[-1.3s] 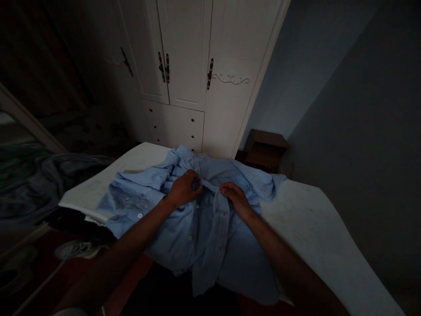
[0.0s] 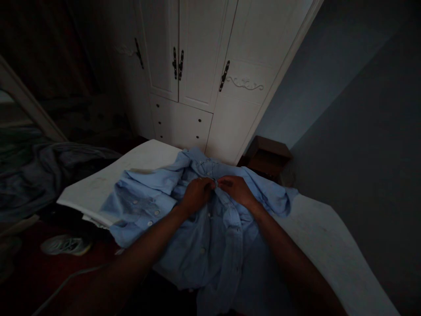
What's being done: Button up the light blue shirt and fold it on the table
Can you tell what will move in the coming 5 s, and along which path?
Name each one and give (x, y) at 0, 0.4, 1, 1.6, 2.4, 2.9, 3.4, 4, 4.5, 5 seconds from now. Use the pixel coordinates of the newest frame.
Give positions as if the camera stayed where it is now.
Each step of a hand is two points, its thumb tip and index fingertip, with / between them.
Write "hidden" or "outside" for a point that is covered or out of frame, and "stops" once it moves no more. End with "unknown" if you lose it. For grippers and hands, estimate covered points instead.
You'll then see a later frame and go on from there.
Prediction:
right hand: (219, 185)/(215, 184) (217, 184)/(212, 185) (216, 185)/(213, 185) (216, 187)/(213, 184) (216, 188)/(211, 187) (218, 187)/(214, 186) (219, 187)/(215, 186) (219, 187)/(215, 186) (219, 187)/(216, 187) (227, 183)/(226, 183)

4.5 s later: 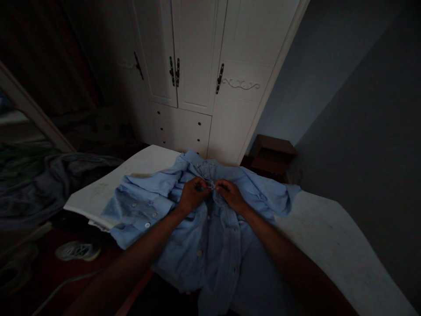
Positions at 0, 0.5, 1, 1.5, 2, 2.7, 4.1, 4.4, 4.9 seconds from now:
left hand: (209, 189)/(205, 189) (204, 187)/(206, 185) (206, 185)/(206, 176) (207, 187)/(208, 185) (207, 185)/(210, 183) (211, 188)/(211, 183) (211, 191)/(210, 189) stops
right hand: (216, 187)/(214, 188) (224, 183)/(223, 183) (217, 200)/(217, 198) (205, 191)/(211, 191) (217, 186)/(215, 191) (211, 186)/(213, 189) (212, 187)/(209, 190) (213, 188)/(212, 191) (214, 187)/(213, 190)

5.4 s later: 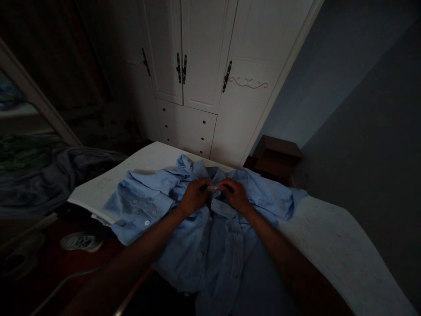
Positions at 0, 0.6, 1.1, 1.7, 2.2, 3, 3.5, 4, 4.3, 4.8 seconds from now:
left hand: (213, 189)/(215, 188) (215, 188)/(215, 186) (217, 189)/(215, 183) (215, 186)/(211, 183) (215, 187)/(209, 184) (213, 184)/(211, 178) (211, 190)/(212, 183) (209, 193)/(214, 180) (217, 192)/(216, 186) (215, 192)/(215, 189)
right hand: (219, 186)/(218, 189) (220, 186)/(218, 188) (220, 185)/(218, 187) (219, 186)/(218, 188) (218, 187)/(217, 189) (232, 183)/(232, 184) (213, 189)/(210, 187) (219, 189)/(214, 189) (222, 187)/(220, 188) (213, 191)/(214, 188)

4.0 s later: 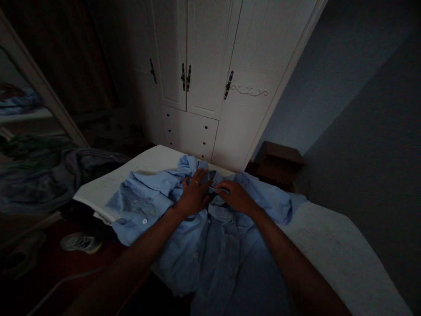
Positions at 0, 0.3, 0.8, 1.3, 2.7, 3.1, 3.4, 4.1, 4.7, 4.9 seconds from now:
left hand: (208, 195)/(213, 182) (215, 194)/(215, 188) (214, 194)/(214, 191) (215, 199)/(214, 193) (214, 196)/(216, 193) (214, 194)/(216, 192) (214, 196)/(214, 192) (216, 195)/(215, 190) (204, 179)/(204, 177) (184, 164)/(183, 164)
right hand: (217, 191)/(213, 191) (221, 189)/(218, 190) (211, 193)/(213, 190) (215, 192)/(214, 191) (219, 194)/(216, 195) (217, 192)/(216, 192) (217, 191)/(215, 189) (216, 190)/(213, 191) (234, 176)/(233, 176) (258, 165)/(259, 166)

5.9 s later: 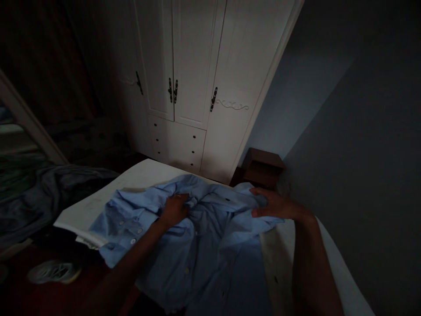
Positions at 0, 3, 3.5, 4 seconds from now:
light blue button-up shirt: (201, 241) (93, 97) (131, 209) (130, 206)

